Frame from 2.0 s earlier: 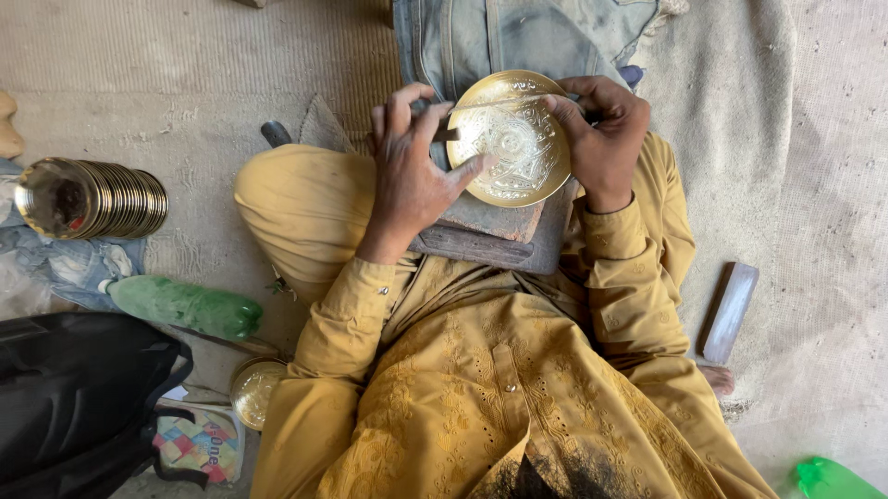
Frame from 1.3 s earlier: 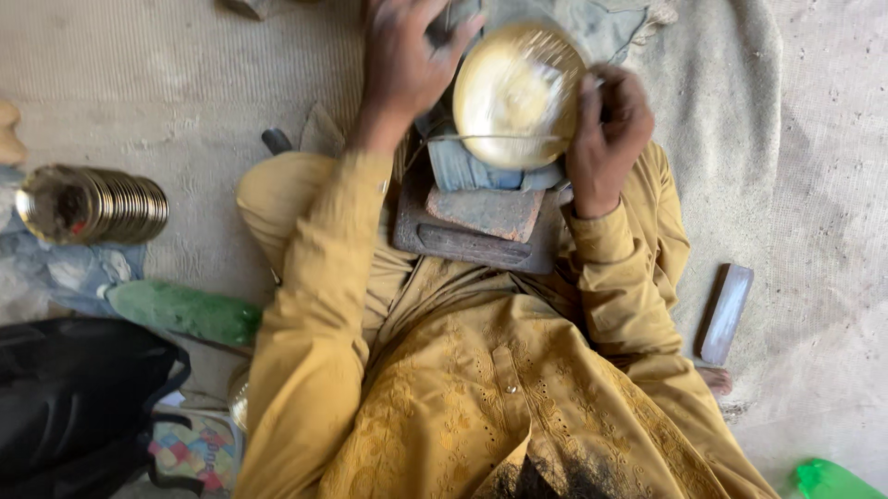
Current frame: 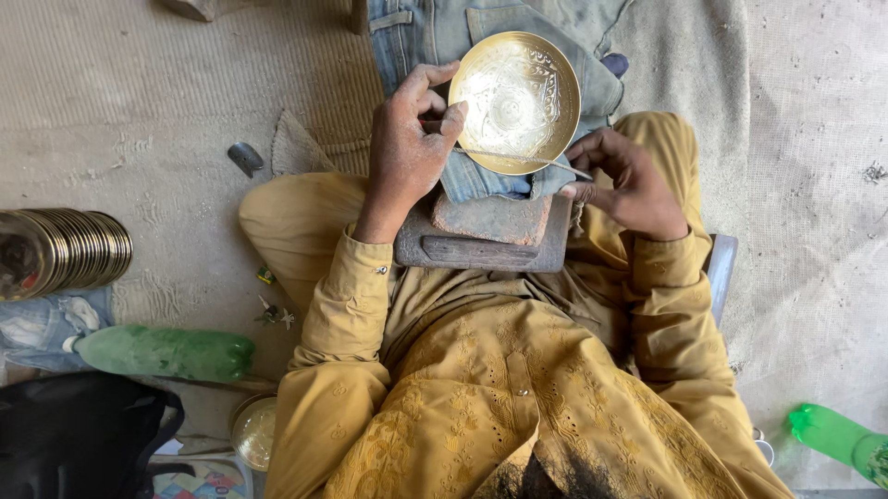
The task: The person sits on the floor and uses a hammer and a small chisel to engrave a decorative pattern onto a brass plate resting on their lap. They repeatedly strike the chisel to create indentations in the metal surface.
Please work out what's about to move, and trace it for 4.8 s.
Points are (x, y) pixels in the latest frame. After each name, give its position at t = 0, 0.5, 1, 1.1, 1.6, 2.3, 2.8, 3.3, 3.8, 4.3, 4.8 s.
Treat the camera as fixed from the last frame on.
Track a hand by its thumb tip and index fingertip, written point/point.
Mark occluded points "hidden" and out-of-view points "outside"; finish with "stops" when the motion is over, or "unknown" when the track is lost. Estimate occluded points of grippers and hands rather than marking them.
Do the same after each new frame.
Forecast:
engraved brass plate: (515, 103) (516, 105) (525, 90) (526, 87) (523, 94) (521, 97) (521, 97) (518, 84) (520, 67) (493, 103) (466, 150)
small chisel with red band: (430, 126) (435, 125) (438, 106) (437, 102) (439, 80) (436, 172) (447, 199) (442, 243) (464, 236) (462, 262) (467, 273)
thin holding string: (513, 158) (519, 138) (516, 154) (516, 154) (516, 154) (516, 154) (514, 153) (494, 185) (486, 189) (448, 191) (448, 191)
left hand: (466, 106)/(457, 67) (468, 111)/(458, 76) (472, 86)/(463, 58) (471, 79)/(460, 52) (472, 68)/(468, 55) (473, 207)/(475, 149) (461, 190)/(473, 157) (452, 209)/(465, 185) (484, 228)/(470, 188) (469, 245)/(482, 219) (478, 254)/(485, 224)
right hand: (564, 198)/(569, 167) (581, 130)/(599, 124) (582, 167)/(588, 142) (595, 159)/(604, 136) (658, 193)/(662, 182) (645, 212)/(652, 203) (727, 189)/(743, 179) (551, 78)/(575, 26) (558, 71)/(570, 16) (532, 116)/(519, 94) (506, 200)/(484, 148)

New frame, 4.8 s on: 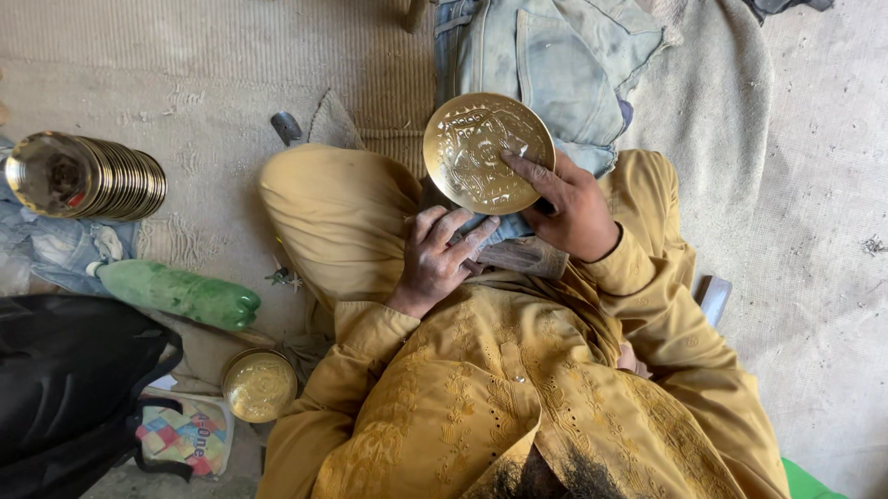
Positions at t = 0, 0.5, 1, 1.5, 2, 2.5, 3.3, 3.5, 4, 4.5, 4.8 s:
engraved brass plate: (488, 152) (500, 78) (570, 65) (562, 52) (555, 73) (566, 103) (550, 112) stops
small chisel with red band: (470, 266) (430, 271) hidden hidden hidden (476, 224) (447, 107) hidden hidden hidden hidden
folded blue denim jeans: (534, 104) (528, 140) (531, 143) (530, 134) stops
thin holding string: (468, 172) (468, 172) (468, 172) (468, 172) (520, 162) (566, 153) (561, 102) (539, 133) (525, 159) stops
left hand: (483, 251)/(495, 224) (469, 240)/(471, 220) (541, 234)/(542, 216) (532, 228)/(537, 205) (530, 179)/(502, 141) (495, 209)/(505, 202) (473, 101)/(464, 99) (434, 127)/(431, 120) (445, 146)/(448, 133) (451, 162)/(453, 141) (439, 166)/(449, 156)
right hand: (516, 205)/(505, 153) (509, 146)/(515, 75) (553, 140)/(584, 64) (564, 132)/(578, 61) (568, 146)/(571, 86) (578, 125)/(576, 109) (646, 135)/(643, 122) (616, 145)/(627, 126) (562, 183)/(571, 160) (612, 159)/(634, 142) (590, 160)/(611, 134)

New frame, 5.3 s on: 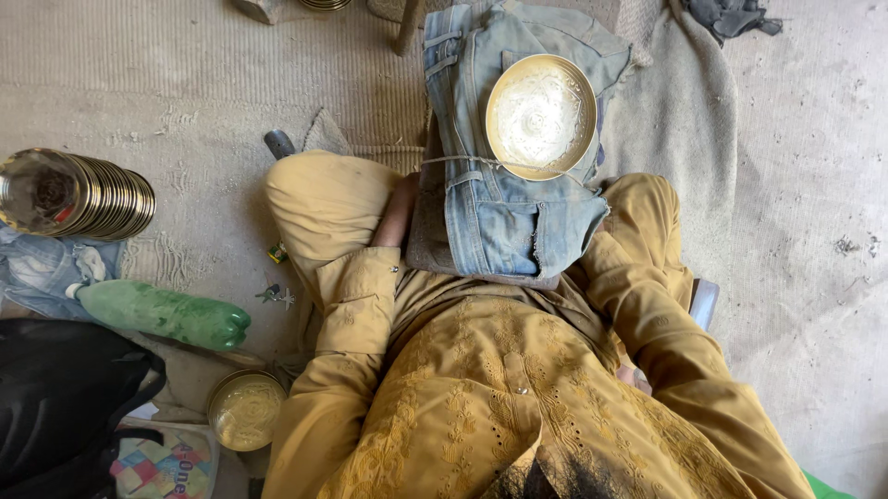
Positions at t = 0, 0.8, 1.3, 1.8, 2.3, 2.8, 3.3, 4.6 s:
engraved brass plate: (541, 116) (541, 116) (532, 117) (535, 115) (536, 116) (536, 116) (537, 116) (540, 139)
small chisel with red band: hidden (378, 144) (488, 81) (486, 82) (482, 86) (477, 83) (443, 172) hidden
yellow wooden mallet stick: hidden hidden hidden (714, 271) (666, 236) (596, 194) (609, 220) (607, 248)
left hand: (424, 166)/(443, 167) (408, 126)/(402, 130) (510, 85)/(514, 63) (516, 88)/(520, 55) (513, 90)/(516, 60) (506, 90)/(512, 57) (486, 189)/(457, 143) unknown
right hand: (535, 201)/(541, 167) (688, 242)/(690, 230) (663, 264)/(657, 251) (739, 265)/(736, 249) (625, 200)/(628, 179) (568, 193)/(570, 177) (575, 241)/(574, 185) (568, 171)/(582, 137)

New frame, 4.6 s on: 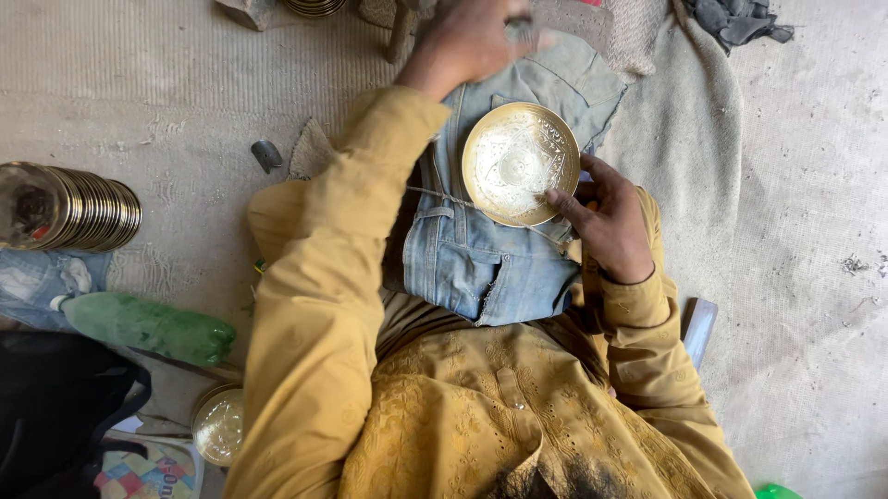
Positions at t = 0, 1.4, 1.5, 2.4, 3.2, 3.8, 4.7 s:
engraved brass plate: (520, 164) (509, 169) (509, 168) (501, 190) stops
small chisel with red band: hidden (463, 243) (447, 242) (430, 163) (452, 98) (426, 88) (486, 85)
yellow wooden mallet stick: (591, 277) (575, 268) (575, 270) (590, 273) (580, 181) (632, 216) (633, 241)
thin holding string: (486, 211) (506, 231) (508, 233) (493, 236) stops
right hand: (551, 196)/(568, 158) (537, 201)/(560, 126) (535, 197)/(562, 125) (538, 214)/(541, 148) (554, 175)/(558, 132) (598, 189)/(621, 150) (590, 285)/(612, 267)

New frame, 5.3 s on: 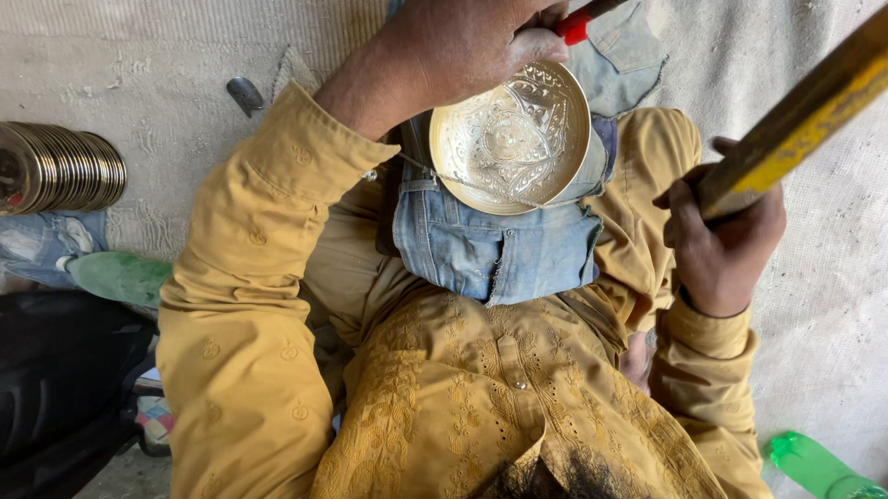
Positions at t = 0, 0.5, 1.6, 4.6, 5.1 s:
yellow wooden mallet stick: (798, 122) (721, 67) (746, 49) hidden hidden
right hand: (684, 186)/(729, 150) (696, 114)/(744, 83) (701, 81)/(724, 60) unknown

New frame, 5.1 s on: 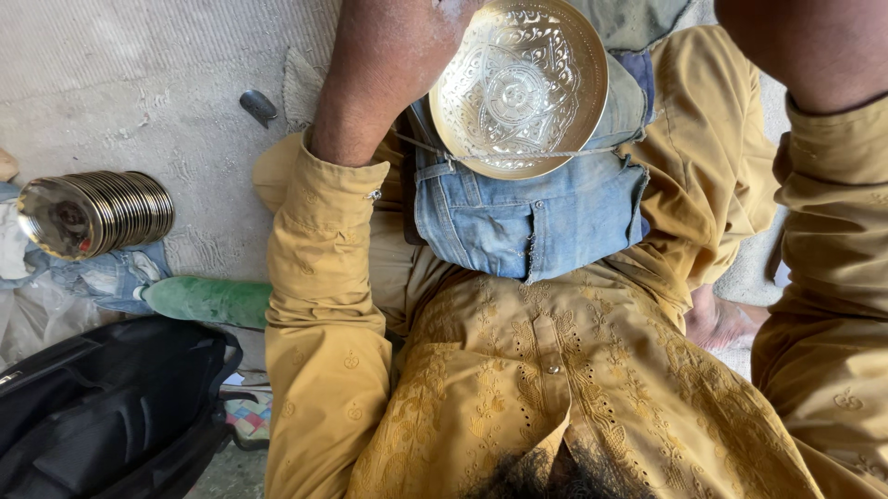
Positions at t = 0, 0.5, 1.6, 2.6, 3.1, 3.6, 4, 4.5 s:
small chisel with red band: hidden outside outside outside outside outside (390, 21) (472, 14)
yellow wooden mallet stick: hidden hidden outside outside outside outside outside (875, 17)

